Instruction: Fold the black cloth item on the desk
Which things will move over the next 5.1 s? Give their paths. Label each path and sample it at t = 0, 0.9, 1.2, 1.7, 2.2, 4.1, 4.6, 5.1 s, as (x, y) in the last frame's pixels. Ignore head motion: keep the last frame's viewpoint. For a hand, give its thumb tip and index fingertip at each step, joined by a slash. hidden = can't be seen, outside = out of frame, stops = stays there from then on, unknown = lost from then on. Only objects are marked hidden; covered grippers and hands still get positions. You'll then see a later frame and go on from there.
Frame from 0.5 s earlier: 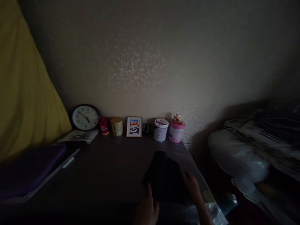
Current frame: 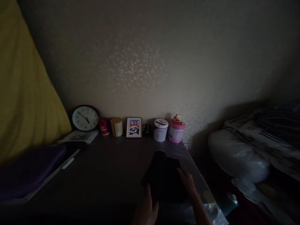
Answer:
black fabric folding umbrella: (163, 179) (157, 179) (158, 179) (160, 180) (157, 177) hidden (162, 178) (163, 178)
left hand: (155, 201)/(148, 184) (153, 204)/(148, 185) (153, 204)/(148, 186) (155, 202)/(154, 177) (153, 202)/(149, 178) unknown
right hand: (178, 168)/(177, 169) (154, 159)/(156, 155) (153, 159)/(153, 158) (151, 166)/(147, 167) (156, 164)/(153, 162) unknown

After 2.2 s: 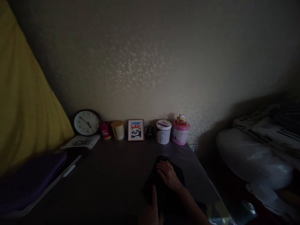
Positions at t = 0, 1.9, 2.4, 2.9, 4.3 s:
black fabric folding umbrella: (162, 186) hidden (167, 187) (168, 187) (161, 191)

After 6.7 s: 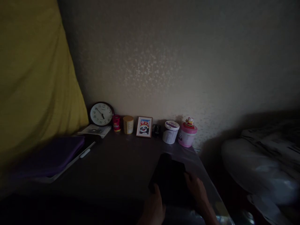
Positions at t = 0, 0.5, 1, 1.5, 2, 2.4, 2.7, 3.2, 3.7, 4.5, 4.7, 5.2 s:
left hand: (162, 206)/(156, 185) (160, 205)/(155, 185) (158, 202)/(155, 186) (162, 203)/(164, 182) (157, 204)/(164, 182) (155, 203)/(160, 182) (154, 203)/(159, 183) (156, 203)/(159, 182) (160, 204)/(159, 181) (157, 199)/(159, 187) (158, 201)/(158, 187) (160, 203)/(159, 181)
right hand: (186, 175)/(185, 173) (171, 163)/(170, 160) (159, 165)/(160, 160) (157, 169)/(154, 170) (160, 172)/(156, 173) (163, 156)/(160, 157) (161, 168)/(158, 169) (177, 159)/(175, 157) (183, 178)/(182, 176) (158, 169)/(159, 163) (157, 170)/(158, 164) (157, 172)/(153, 170)

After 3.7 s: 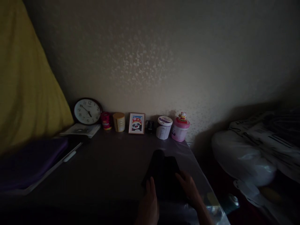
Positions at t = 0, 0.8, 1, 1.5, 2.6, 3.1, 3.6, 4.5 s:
left hand: (153, 202)/(153, 179) (150, 196)/(152, 183) (151, 198)/(151, 183) (154, 201)/(152, 178) (151, 202)/(148, 183) (153, 199)/(147, 182) (153, 200)/(148, 182) (152, 202)/(148, 182)
right hand: (176, 173)/(175, 171) (151, 166)/(152, 159) (150, 167)/(151, 161) (150, 170)/(146, 167) (179, 161)/(177, 162) (177, 169)/(173, 167) (175, 165)/(172, 166) (155, 159)/(155, 157)

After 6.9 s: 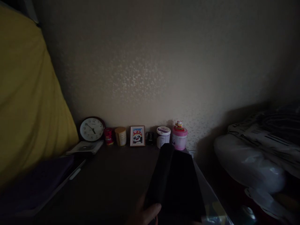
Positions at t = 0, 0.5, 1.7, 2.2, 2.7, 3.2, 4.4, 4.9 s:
black fabric folding umbrella: (173, 186) (166, 192) (167, 189) (164, 191) (163, 193) (165, 192) (166, 189) (164, 189)
left hand: (158, 202)/(159, 197) (161, 215)/(159, 210) (164, 213)/(158, 201) unknown

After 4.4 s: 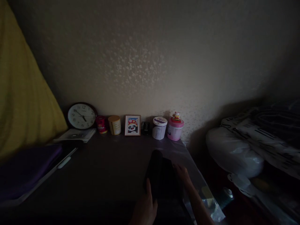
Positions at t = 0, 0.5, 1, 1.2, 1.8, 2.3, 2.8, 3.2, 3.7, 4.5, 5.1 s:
black fabric folding umbrella: (161, 176) (158, 177) (156, 177) (156, 178) (157, 177) (157, 175) (156, 175) (157, 175) (156, 177) (155, 177) (152, 177)
left hand: (154, 199)/(148, 180) (154, 200)/(148, 180) (156, 199)/(151, 184) (156, 198)/(152, 191) (152, 199)/(145, 179) stops
right hand: (175, 164)/(172, 167) (168, 171)/(168, 166) (155, 165)/(156, 159) (153, 167)/(154, 160) (149, 171)/(146, 168) (151, 176)/(146, 175) (155, 154)/(152, 151) (173, 161)/(171, 165) (166, 164)/(165, 163) (156, 162)/(155, 158) (154, 169)/(151, 163)

